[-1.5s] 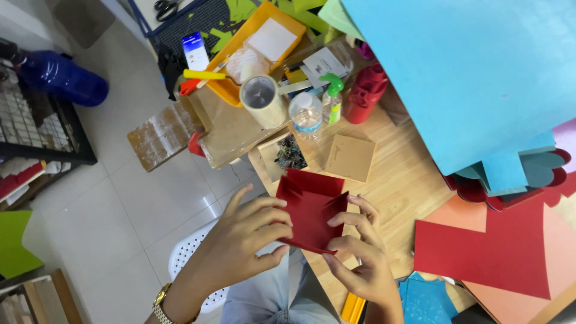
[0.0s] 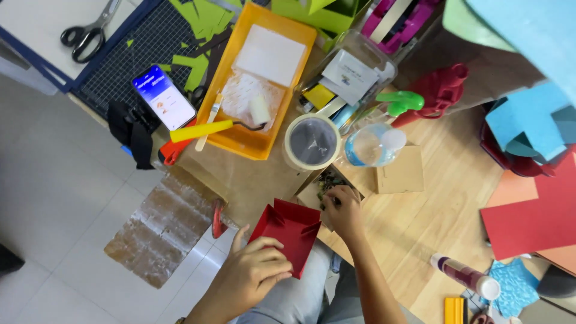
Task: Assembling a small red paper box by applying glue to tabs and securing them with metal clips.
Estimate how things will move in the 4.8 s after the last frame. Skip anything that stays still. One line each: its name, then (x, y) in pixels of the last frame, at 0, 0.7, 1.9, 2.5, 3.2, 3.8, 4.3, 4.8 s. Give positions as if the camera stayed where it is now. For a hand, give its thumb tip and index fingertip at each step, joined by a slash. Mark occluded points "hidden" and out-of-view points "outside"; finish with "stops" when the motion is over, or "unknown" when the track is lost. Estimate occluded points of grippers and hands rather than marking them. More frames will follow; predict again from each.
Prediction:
small red paper box: (286, 236) (349, 253) outside outside outside outside outside outside
green binder clip: hidden (352, 309) outside outside outside outside outside outside
left hand: (290, 274)/(290, 273) (328, 286)/(329, 297) outside outside outside outside outside outside
right hand: (327, 198)/(326, 198) outside/(383, 321) outside outside outside outside outside outside

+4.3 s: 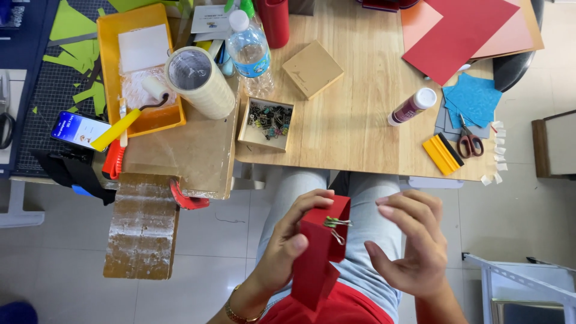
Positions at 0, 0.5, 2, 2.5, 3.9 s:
small red paper box: (320, 252) (314, 258) (331, 237) (301, 230) (266, 228)
green binder clip: (331, 221) (291, 222) (355, 286) hidden (291, 239)
left hand: (304, 234)/(333, 206) (266, 228)/(317, 204) (335, 312)/(317, 266) (296, 259)/(291, 258) (261, 243)/(258, 247)
right hand: (366, 238)/(382, 210) (349, 218)/(356, 201) (342, 260)/(345, 271) (297, 267)/(306, 273) (271, 117)/(271, 120)

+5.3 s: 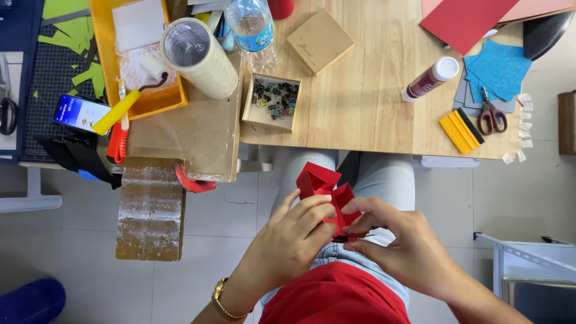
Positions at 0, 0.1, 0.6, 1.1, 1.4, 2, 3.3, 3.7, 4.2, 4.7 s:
small red paper box: (326, 196) (327, 198) (329, 200) (327, 230) (325, 238) (326, 240) (322, 246) (318, 253) (352, 208) (354, 224)
green binder clip: hidden hidden hidden (346, 268) (346, 277) (348, 283) (341, 290) (295, 300) (321, 220) hidden
black binder clip: (342, 238) (343, 238) (342, 240) (344, 235) (342, 239) (348, 247) (327, 239) (281, 225) (306, 185) hidden
left hand: (329, 231)/(329, 231) (325, 229)/(327, 232) (327, 232)/(330, 233) (340, 296)/(318, 214) (344, 276)/(320, 223) (344, 279)/(329, 238) (334, 293)/(313, 227) (291, 243)/(272, 210) (312, 257)/(281, 175) (332, 206)/(340, 188)
right hand: (343, 250)/(345, 214) (346, 249)/(347, 215) (344, 247)/(340, 215) (350, 241)/(360, 214) (352, 251)/(347, 218) (355, 253)/(363, 254) (370, 260)/(347, 213) (355, 222)/(346, 207) (385, 203)/(379, 197) (365, 212)/(357, 204)

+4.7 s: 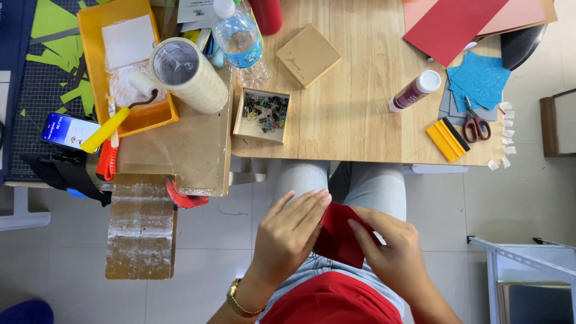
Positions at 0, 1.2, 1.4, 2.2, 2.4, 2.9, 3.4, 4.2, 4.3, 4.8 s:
small red paper box: (344, 234) (358, 218) (355, 210) (360, 208) (360, 209) (356, 212) (358, 210) (354, 211) stops
left hand: (321, 217)/(329, 198) (351, 254)/(337, 213) (345, 254)/(327, 215) (353, 255)/(344, 222) (353, 254)/(345, 224) (356, 257)/(342, 227) (353, 253)/(343, 227) (352, 254)/(344, 232) (353, 253)/(343, 232) (344, 240)/(333, 209)
right hand: (354, 221)/(346, 214) (376, 226)/(360, 223) (390, 255)/(391, 250) (354, 242)/(349, 244) (355, 244)/(346, 236) (359, 243)/(348, 237) (359, 244)/(348, 231) (361, 246)/(346, 233) (360, 246)/(347, 232) (343, 235)/(335, 218)

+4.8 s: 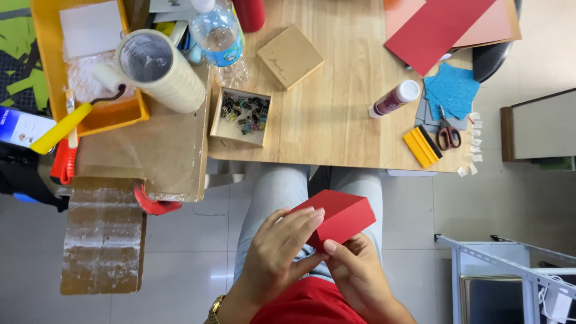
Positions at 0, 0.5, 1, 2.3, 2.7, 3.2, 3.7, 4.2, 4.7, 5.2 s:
small red paper box: (335, 218) (325, 227) (321, 231) (284, 212) (269, 191) (286, 196) (343, 221) (361, 251) stops
green binder clip: hidden (332, 250) (309, 269) hidden hidden (296, 235) hidden hidden hidden hidden
purple glue bottle: (394, 99) (394, 99) (394, 99) (397, 84) (392, 97) (419, 107) (476, 269) (476, 289) (480, 290) (481, 300)
left hand: (328, 249)/(319, 218) (306, 226)/(305, 194) (301, 220)/(310, 201) (260, 202)/(264, 187) (242, 188)/(250, 186) (258, 191)/(265, 198) (324, 223)/(328, 215) (347, 251)/(349, 239) (349, 251)/(349, 238) (352, 255)/(349, 239)
right hand: (327, 242)/(319, 225) (354, 224)/(378, 195) (348, 213)/(341, 207) (377, 90)/(410, 73) (376, 94)/(403, 91) (399, 97)/(419, 101) (486, 302)/(457, 221) (480, 308)/(474, 253) (488, 312)/(472, 249) (490, 317)/(479, 255)

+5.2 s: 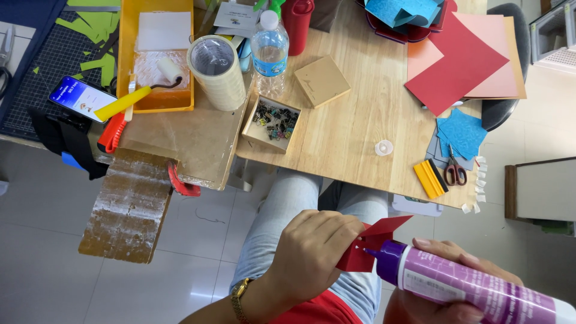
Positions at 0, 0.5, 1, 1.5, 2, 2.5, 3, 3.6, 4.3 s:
small red paper box: (371, 242) (369, 239) (369, 237) (369, 235) (371, 239) (369, 239) (366, 238) (369, 240) (353, 234)
purple glue bottle: (470, 287) (474, 288) (467, 293) (461, 297) (465, 301) (458, 290) (454, 278) (459, 277) (514, 198)
left hand: (364, 241)/(362, 229) (359, 236)/(359, 228) (360, 233)/(358, 225) (355, 232)/(358, 224) (354, 232)/(359, 228) (364, 232)/(359, 227) (362, 229)/(359, 224) (368, 233)/(361, 227) (328, 238)/(337, 225)
right hand: (477, 309)/(471, 262) (483, 317)/(475, 262) (479, 323)/(477, 276) (456, 306)/(435, 262) outside/(461, 271) (476, 318)/(472, 266) (471, 305)/(465, 258) (482, 313)/(473, 261) (515, 191)/(512, 190)

